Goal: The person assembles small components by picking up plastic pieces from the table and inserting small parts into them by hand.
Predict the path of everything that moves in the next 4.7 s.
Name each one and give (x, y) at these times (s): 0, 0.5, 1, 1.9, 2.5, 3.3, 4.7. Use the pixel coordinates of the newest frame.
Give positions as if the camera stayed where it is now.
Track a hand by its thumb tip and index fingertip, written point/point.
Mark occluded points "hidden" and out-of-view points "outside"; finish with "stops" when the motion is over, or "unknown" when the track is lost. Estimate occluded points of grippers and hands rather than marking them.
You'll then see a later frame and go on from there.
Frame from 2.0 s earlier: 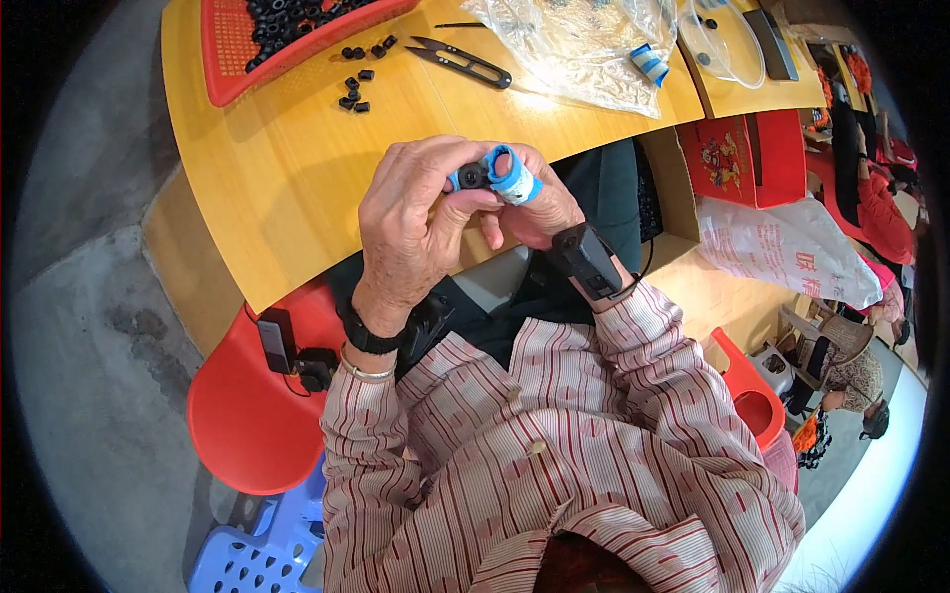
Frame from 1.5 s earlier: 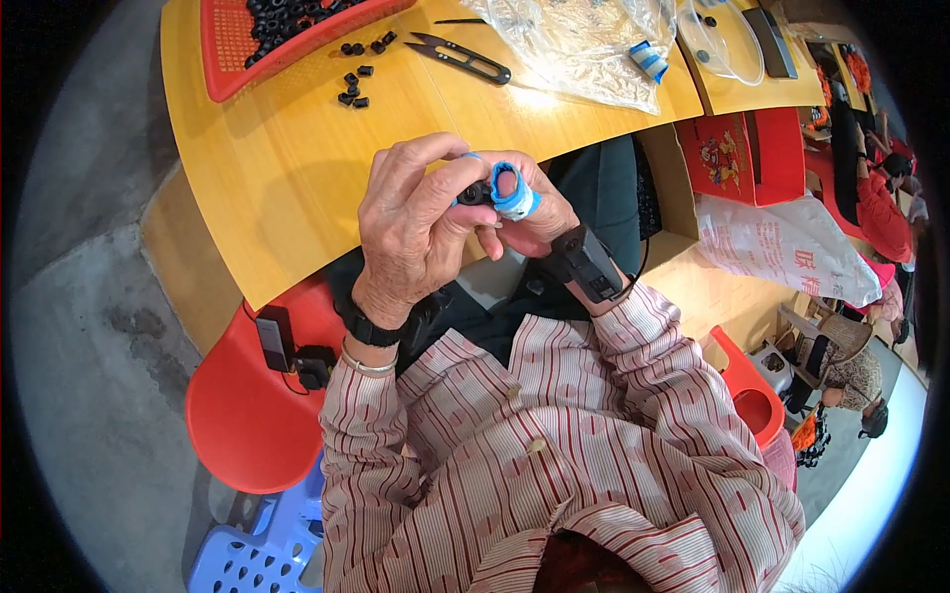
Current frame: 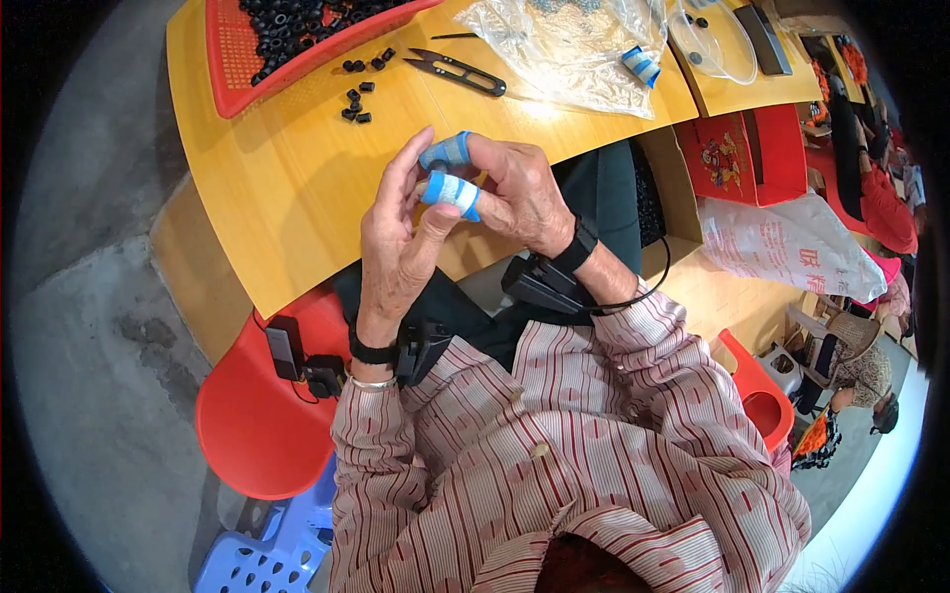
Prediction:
small black plastic piece: (438, 168) (435, 158) (443, 168) (461, 194) (456, 202) (464, 202) (461, 208)
left hand: (465, 201)/(426, 133) (449, 180)/(431, 132) (466, 180)/(428, 125) (482, 200)/(461, 173) (483, 209)/(452, 182) (477, 213)/(451, 196) (465, 215)/(458, 204)
right hand: (438, 191)/(443, 162) (432, 186)/(452, 159) (440, 165)/(443, 152) (501, 185)/(463, 200) (497, 179)/(460, 219) (492, 182)/(468, 175) (478, 195)/(470, 192)

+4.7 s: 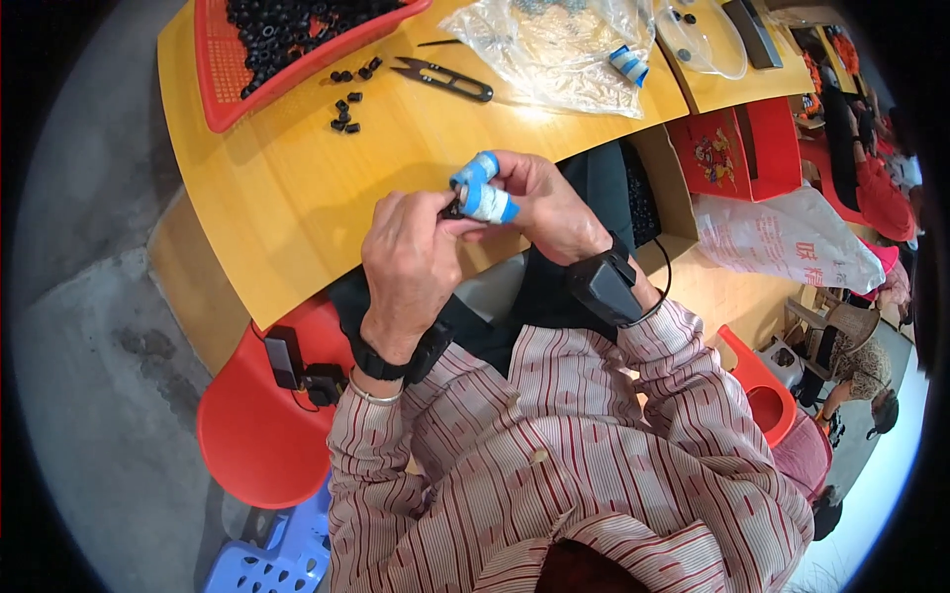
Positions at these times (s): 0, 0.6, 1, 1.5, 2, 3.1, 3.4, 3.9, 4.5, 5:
left hand: (457, 215)/(449, 203) (460, 217)/(463, 189) (471, 229)/(477, 210) (497, 248)/(489, 230) (500, 261)/(490, 249) (524, 289)/(534, 275) (521, 284)/(516, 265) (512, 287)/(494, 262) (521, 294)/(515, 270) (501, 304)/(520, 274)
right hand: (470, 193)/(461, 191) (485, 210)/(446, 204) (499, 222)/(461, 233) (527, 250)/(488, 253) (515, 264)/(489, 268) (545, 285)/(510, 290) (539, 275)/(510, 291) (529, 280)/(503, 297) (525, 298)/(505, 295) (516, 305)/(503, 302)

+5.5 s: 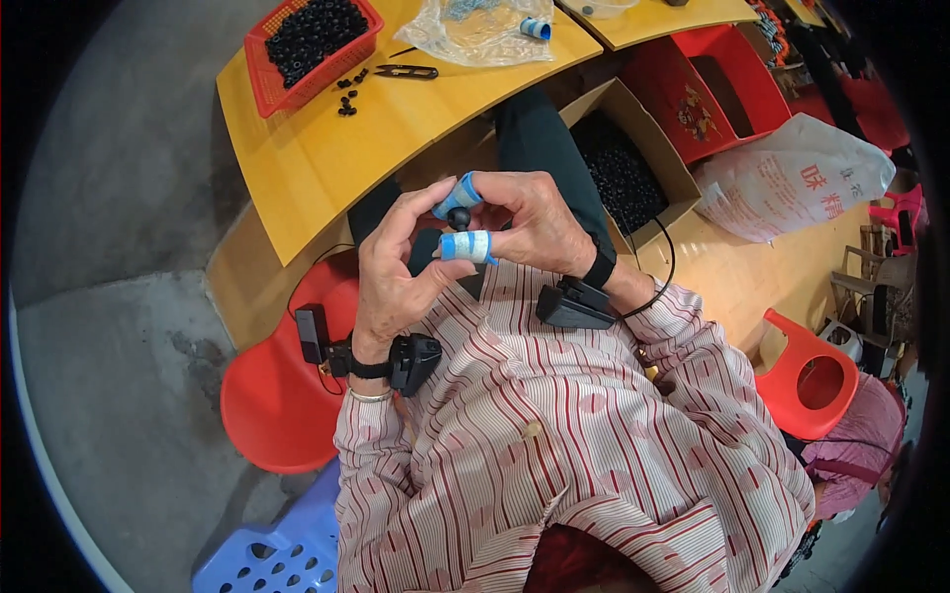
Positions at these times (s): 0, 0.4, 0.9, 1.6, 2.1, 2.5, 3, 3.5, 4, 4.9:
small black plastic piece: (459, 218) (459, 236) (472, 231) (484, 206) (477, 207) (475, 207) (486, 228) (496, 219) (503, 230) (504, 233)
left hand: (481, 270)/(449, 184) (484, 287)/(449, 203) (492, 273)/(462, 200) (485, 228)/(489, 183) (474, 215)/(475, 190) (476, 218)/(471, 195) (485, 239)/(489, 216) (489, 229)/(498, 205) (497, 238)/(500, 213) (505, 248)/(503, 219)
right hand: (451, 247)/(460, 214) (454, 281)/(462, 228) (465, 262)/(477, 226) (506, 207)/(457, 195) (500, 198)/(455, 198) (501, 199)/(455, 200) (509, 231)/(471, 223) (516, 220)/(479, 211) (529, 217)/(486, 222) (521, 213)/(495, 232)

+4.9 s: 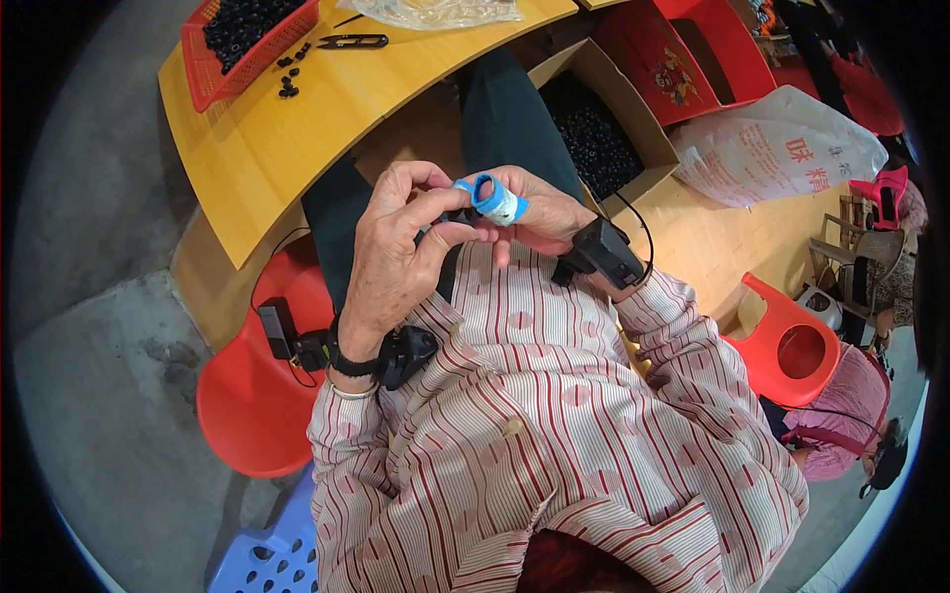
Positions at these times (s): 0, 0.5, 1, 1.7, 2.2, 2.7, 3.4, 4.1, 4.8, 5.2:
small black plastic piece: (466, 215) (456, 220) (446, 214) (445, 225) (477, 193) (475, 206) (465, 206) (473, 211) (462, 207) (445, 208)
left hand: (468, 232)/(465, 201) (462, 238)/(462, 204) (443, 226)/(447, 200) (444, 236)/(452, 210) (480, 213)/(483, 172) (470, 220)/(473, 189) (455, 217)/(465, 189) (478, 231)/(476, 195) (461, 220)/(460, 193) (445, 218)/(442, 192)
right hand: (485, 193)/(456, 213) (479, 211)/(446, 216) (466, 215)/(440, 210) (465, 231)/(436, 226) (502, 187)/(452, 181) (508, 195)/(449, 196) (494, 203)/(445, 192) (503, 192)/(457, 198) (489, 186)/(451, 195) (465, 200)/(460, 207)

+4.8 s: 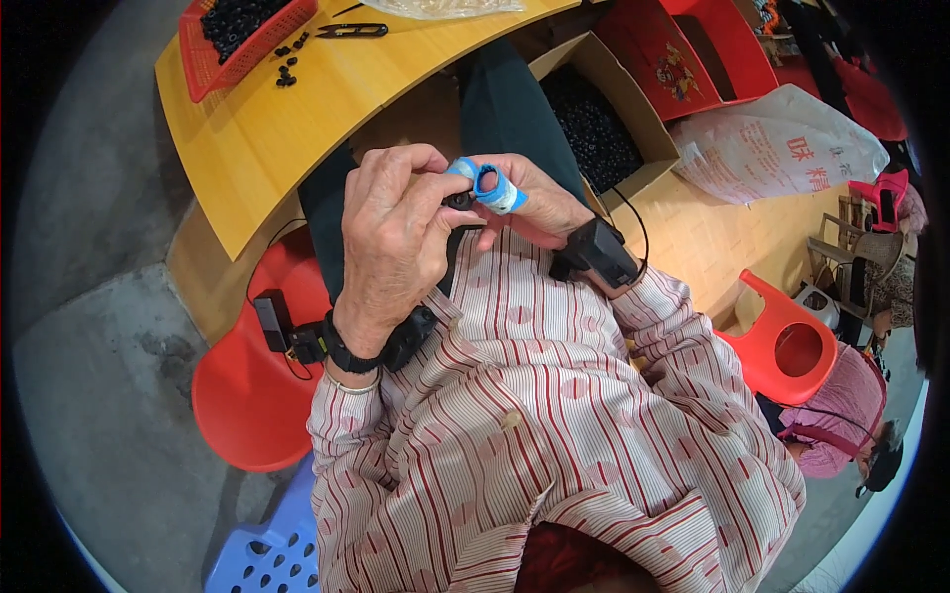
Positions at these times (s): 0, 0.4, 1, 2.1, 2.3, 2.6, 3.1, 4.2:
small black plastic piece: (460, 199) (443, 200) (438, 213) (447, 227) (438, 225) (443, 213) (438, 216) (445, 210)
left hand: (459, 212)/(457, 185) (442, 210)/(440, 184) (436, 220)/(430, 204) (447, 234)/(440, 215) (437, 230)/(434, 213) (469, 267)/(437, 172) (484, 261)/(439, 178) (446, 224)/(444, 195)
right hand: (487, 178)/(449, 187) (463, 193)/(458, 200) (461, 201)/(443, 214) (474, 220)/(432, 216) (457, 228)/(431, 220) (452, 235)/(450, 202) (454, 236)/(460, 206) (473, 206)/(425, 194)

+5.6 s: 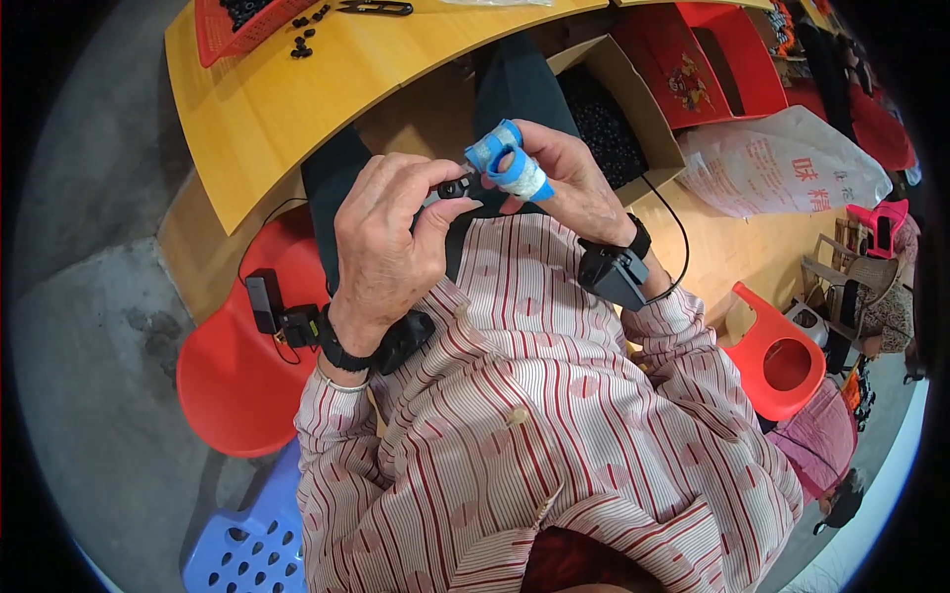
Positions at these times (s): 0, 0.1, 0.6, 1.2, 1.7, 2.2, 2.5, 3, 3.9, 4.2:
left hand: (462, 201)/(453, 173) (459, 199)/(452, 171) (447, 196)/(444, 167) (450, 193)/(453, 164) (451, 195)/(443, 176) (448, 198)/(444, 181) (449, 199)/(442, 181) (447, 195)/(442, 181) (454, 208)/(450, 192) (444, 197)/(439, 180)
right hand: (498, 168)/(475, 159) (490, 176)/(473, 168) (483, 178)/(473, 168) (484, 171)/(466, 169) (485, 173)/(465, 169) (488, 175)/(461, 174) (482, 173)/(459, 171) (482, 175)/(460, 173) (478, 210)/(451, 189) (476, 197)/(448, 191)

